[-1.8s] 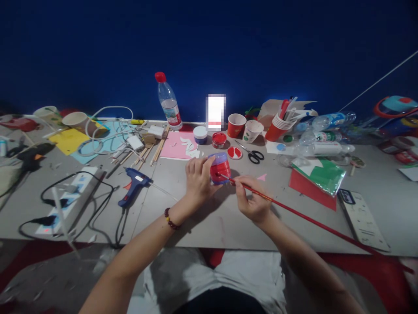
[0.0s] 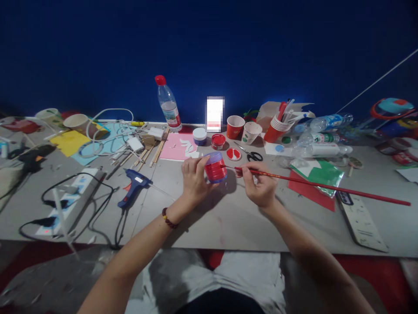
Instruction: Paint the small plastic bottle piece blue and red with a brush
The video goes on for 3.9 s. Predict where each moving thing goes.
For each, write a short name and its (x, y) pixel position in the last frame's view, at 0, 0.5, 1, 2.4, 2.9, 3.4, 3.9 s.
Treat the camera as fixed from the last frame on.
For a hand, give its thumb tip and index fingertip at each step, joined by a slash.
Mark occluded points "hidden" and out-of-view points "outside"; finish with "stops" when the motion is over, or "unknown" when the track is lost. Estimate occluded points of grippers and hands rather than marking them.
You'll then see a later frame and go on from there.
long red paintbrush: (306, 182) (306, 202) (294, 211) (319, 178) (296, 173) (304, 167) (299, 211)
right hand: (245, 169)/(240, 171) (241, 174)/(236, 175) (233, 182)/(226, 181) (259, 159)/(255, 160) (245, 168)/(244, 167) (255, 160)/(252, 161) (238, 179)/(233, 178)

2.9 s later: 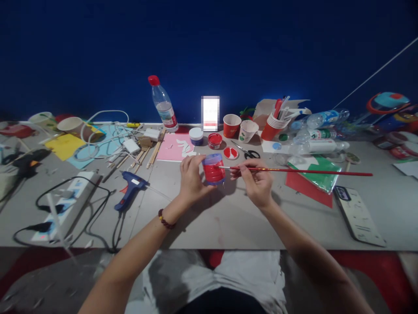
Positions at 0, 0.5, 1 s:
long red paintbrush: (291, 171) (299, 165) (294, 209)
right hand: (241, 167)/(240, 167) (250, 159)/(248, 160) (233, 179)/(228, 177)

